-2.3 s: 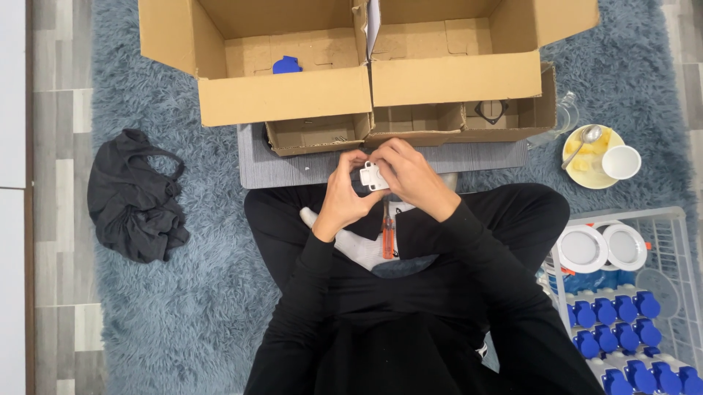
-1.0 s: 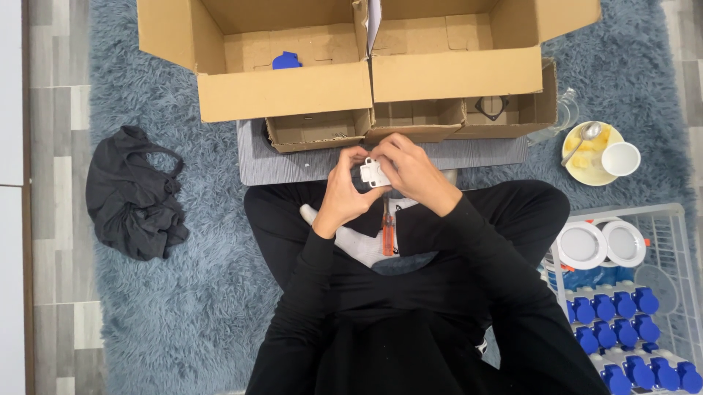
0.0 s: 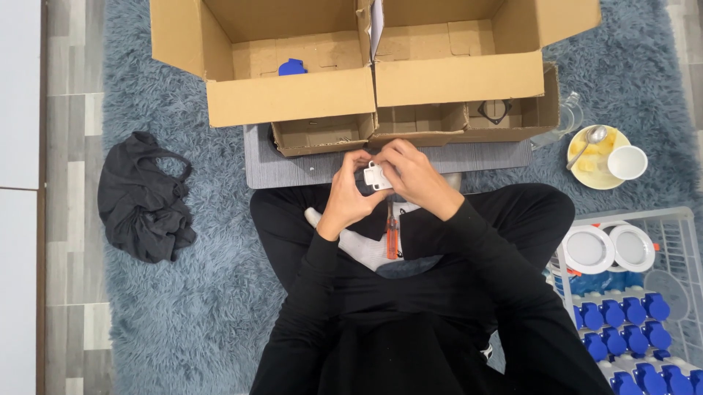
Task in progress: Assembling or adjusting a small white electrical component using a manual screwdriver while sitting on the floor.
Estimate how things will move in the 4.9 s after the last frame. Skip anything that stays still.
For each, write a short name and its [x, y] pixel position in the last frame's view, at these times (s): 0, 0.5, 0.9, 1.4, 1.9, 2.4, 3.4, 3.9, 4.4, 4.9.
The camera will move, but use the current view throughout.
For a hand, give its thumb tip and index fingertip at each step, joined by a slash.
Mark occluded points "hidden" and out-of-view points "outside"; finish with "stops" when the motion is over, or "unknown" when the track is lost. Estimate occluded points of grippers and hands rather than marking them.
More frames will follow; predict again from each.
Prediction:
small white electrical socket housing: [378, 177] [377, 177] [376, 176] [375, 176] [374, 176] [374, 176] [374, 174] [374, 182] [376, 196] [382, 213]
left hand: [392, 193]/[370, 159] [390, 194]/[368, 160] [389, 193]/[367, 159] [388, 193]/[366, 159] [387, 192]/[366, 158] [385, 193]/[365, 158] [384, 190]/[366, 157] [380, 198]/[370, 158] [369, 204]/[369, 175] [373, 214]/[370, 182]
right hand: [384, 162]/[378, 163] [383, 161]/[377, 163] [381, 159]/[376, 161] [383, 160]/[377, 163] [383, 159]/[376, 162] [380, 160]/[374, 163] [383, 162]/[378, 166] [409, 165]/[403, 162] [408, 171]/[403, 165] [388, 224]/[385, 195]

